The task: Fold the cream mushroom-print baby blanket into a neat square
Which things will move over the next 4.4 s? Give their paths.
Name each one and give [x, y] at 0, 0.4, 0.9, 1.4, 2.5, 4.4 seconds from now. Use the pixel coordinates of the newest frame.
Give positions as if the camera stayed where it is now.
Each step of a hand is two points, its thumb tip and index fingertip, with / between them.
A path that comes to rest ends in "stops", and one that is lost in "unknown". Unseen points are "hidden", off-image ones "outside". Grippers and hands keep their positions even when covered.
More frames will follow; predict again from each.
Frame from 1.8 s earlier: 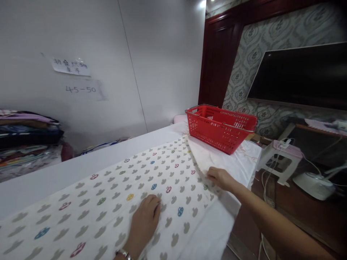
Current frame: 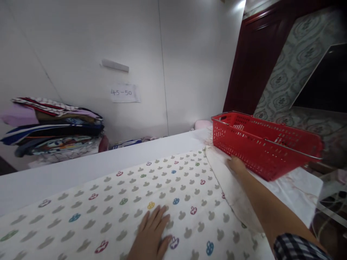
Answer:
cream mushroom-print baby blanket: [140, 202] [139, 202] [140, 201] [139, 205] [143, 206] [143, 211]
left hand: [166, 237]/[171, 217] [166, 237]/[170, 218] outside/[167, 244] outside/[165, 256] outside outside
right hand: [229, 160]/[231, 160] [227, 157]/[226, 157] [225, 198]/[225, 198] [261, 177]/[259, 181] [251, 188]/[254, 189] [280, 202]/[280, 203]

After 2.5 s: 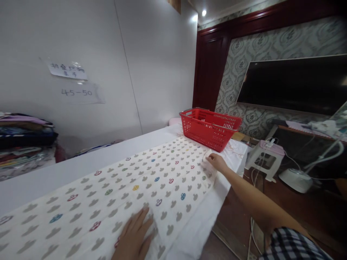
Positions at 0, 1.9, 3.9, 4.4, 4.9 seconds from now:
cream mushroom-print baby blanket: [128, 188] [130, 189] [131, 224] [89, 256] outside
left hand: [148, 236]/[153, 219] [148, 241]/[150, 224] outside unknown
right hand: [208, 158]/[210, 159] [225, 163]/[225, 164] unknown

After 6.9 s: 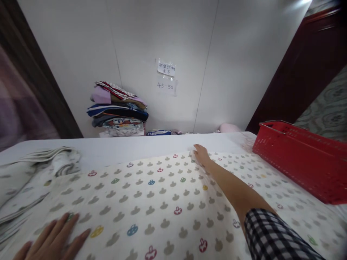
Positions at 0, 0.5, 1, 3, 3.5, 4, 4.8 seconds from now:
cream mushroom-print baby blanket: [182, 206] [182, 206] [182, 206] [176, 191] [174, 198] [204, 225] [180, 218]
right hand: [195, 152]/[194, 147] [198, 166]/[200, 158] [201, 197]/[200, 183] outside outside [232, 241]/[221, 228] outside

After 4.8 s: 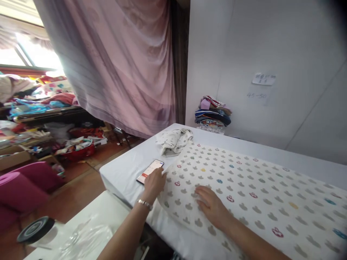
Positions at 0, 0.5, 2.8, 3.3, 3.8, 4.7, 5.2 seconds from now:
cream mushroom-print baby blanket: [252, 195] [252, 193] [259, 204] [297, 225] outside outside outside
left hand: [165, 174]/[163, 172] [181, 157]/[180, 157] unknown
right hand: [200, 200]/[195, 192] [222, 213]/[217, 201] [167, 206]/[166, 199] [210, 192]/[206, 186] outside unknown

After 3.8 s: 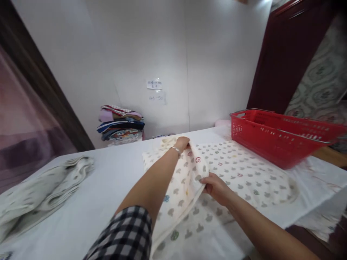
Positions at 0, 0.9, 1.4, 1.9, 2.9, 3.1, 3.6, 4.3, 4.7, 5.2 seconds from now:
cream mushroom-print baby blanket: [209, 177] [216, 174] [212, 173] [204, 174] [141, 120] [134, 151] [142, 184] [140, 189] [137, 191] [138, 191]
right hand: [201, 182]/[197, 176] [266, 181]/[269, 184] [282, 187]/[281, 188] unknown

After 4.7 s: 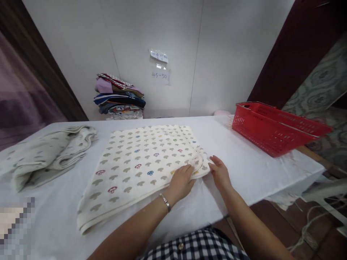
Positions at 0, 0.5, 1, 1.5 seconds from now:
right hand: [209, 163]/[211, 157] [211, 170]/[209, 164] [200, 164]/[200, 159] [195, 156]/[193, 158]

